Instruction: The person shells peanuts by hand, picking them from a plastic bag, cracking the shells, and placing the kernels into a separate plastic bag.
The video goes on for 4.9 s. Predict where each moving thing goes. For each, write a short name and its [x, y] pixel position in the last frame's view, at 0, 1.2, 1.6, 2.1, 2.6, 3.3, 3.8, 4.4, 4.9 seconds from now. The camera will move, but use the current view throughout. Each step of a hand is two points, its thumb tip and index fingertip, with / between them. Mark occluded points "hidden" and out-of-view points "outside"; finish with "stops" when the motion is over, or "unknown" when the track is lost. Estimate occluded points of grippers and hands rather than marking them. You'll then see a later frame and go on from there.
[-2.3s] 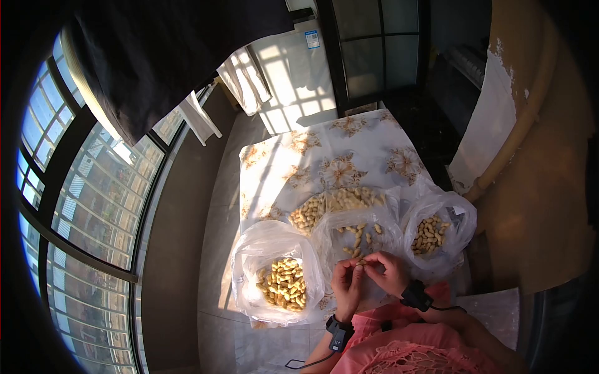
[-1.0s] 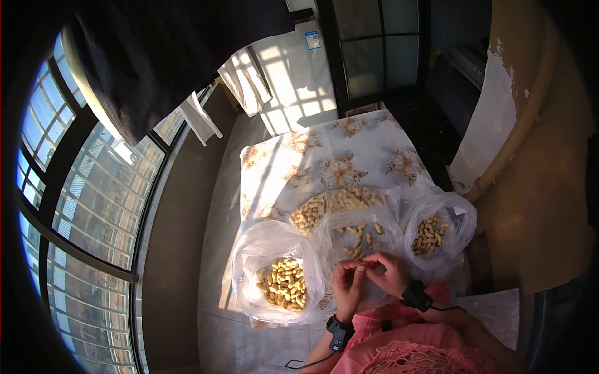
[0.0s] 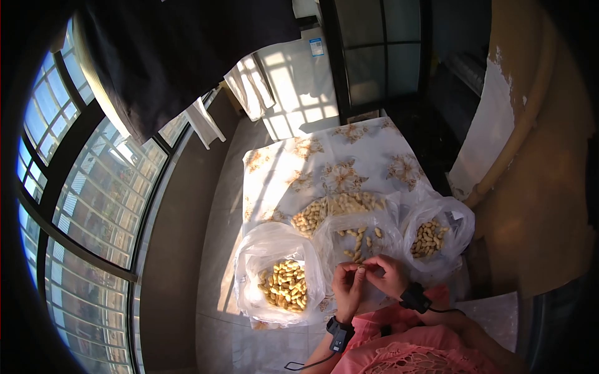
peanut in shell: [362, 266] [361, 266] [366, 261] [366, 265] [370, 260] [325, 288] hidden hidden hidden
handful of peanuts: hidden hidden hidden hidden hidden hidden hidden [346, 203] [353, 248]
left hand: [362, 269]/[358, 267] [356, 268]/[358, 268] [355, 267]/[359, 264] [356, 267]/[359, 264] [357, 267]/[359, 264] [358, 273]/[358, 270] [357, 270]/[357, 266] [353, 270]/[344, 255] [353, 270]/[345, 255]
right hand: [364, 272]/[367, 264] [364, 271]/[367, 264] [368, 267]/[371, 262] [367, 268]/[369, 261] [369, 267]/[373, 261] [327, 291]/[329, 282] [344, 268]/[343, 261] [336, 221]/[334, 205] [359, 263]/[357, 240]

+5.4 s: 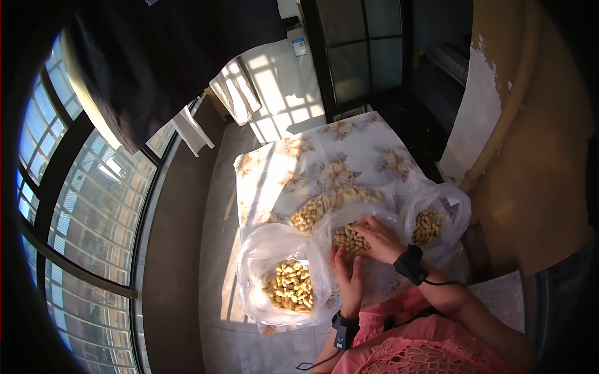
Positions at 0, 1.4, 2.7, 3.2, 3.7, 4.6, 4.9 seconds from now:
left hand: [357, 258]/[344, 246] [336, 250]/[352, 238] [362, 257]/[357, 248] [364, 256]/[362, 250] stops
right hand: [361, 252]/[354, 228] [359, 263]/[352, 257] [373, 249]/[368, 239] [378, 249]/[371, 241] [377, 257]/[371, 246] stops

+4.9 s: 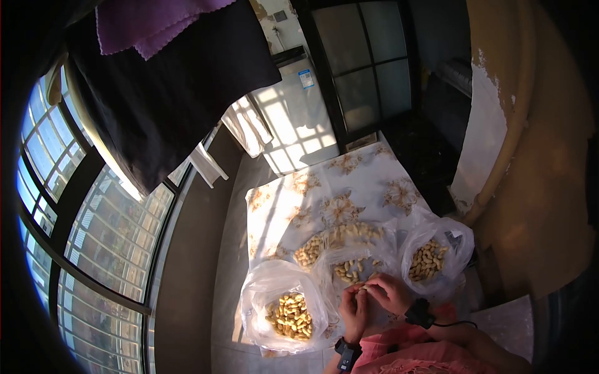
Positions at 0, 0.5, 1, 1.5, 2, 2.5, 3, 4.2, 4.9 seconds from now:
peanut in shell: [362, 287] [362, 287] [362, 286] [362, 286] [362, 286] [364, 285] [363, 286] [370, 288] [394, 281]
right hand: [370, 289]/[368, 284] [370, 290]/[368, 282] [370, 290]/[368, 283] [371, 290]/[368, 283] [371, 290]/[369, 283] [370, 289]/[370, 282] [371, 290]/[370, 284] [374, 292]/[375, 284] [393, 286]/[394, 278]

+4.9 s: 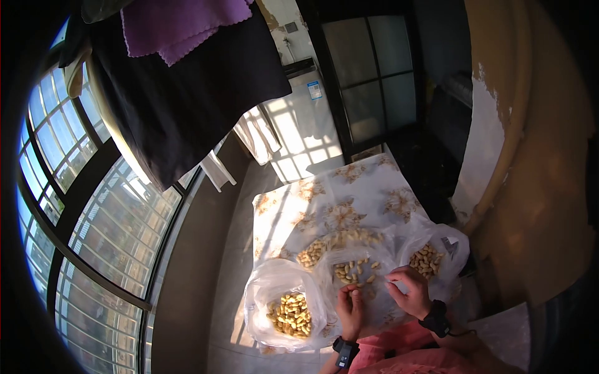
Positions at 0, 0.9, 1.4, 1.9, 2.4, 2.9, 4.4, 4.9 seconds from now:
right hand: [388, 286]/[390, 278] [364, 308]/[362, 292] [365, 306]/[363, 297] [366, 306]/[364, 297] unknown

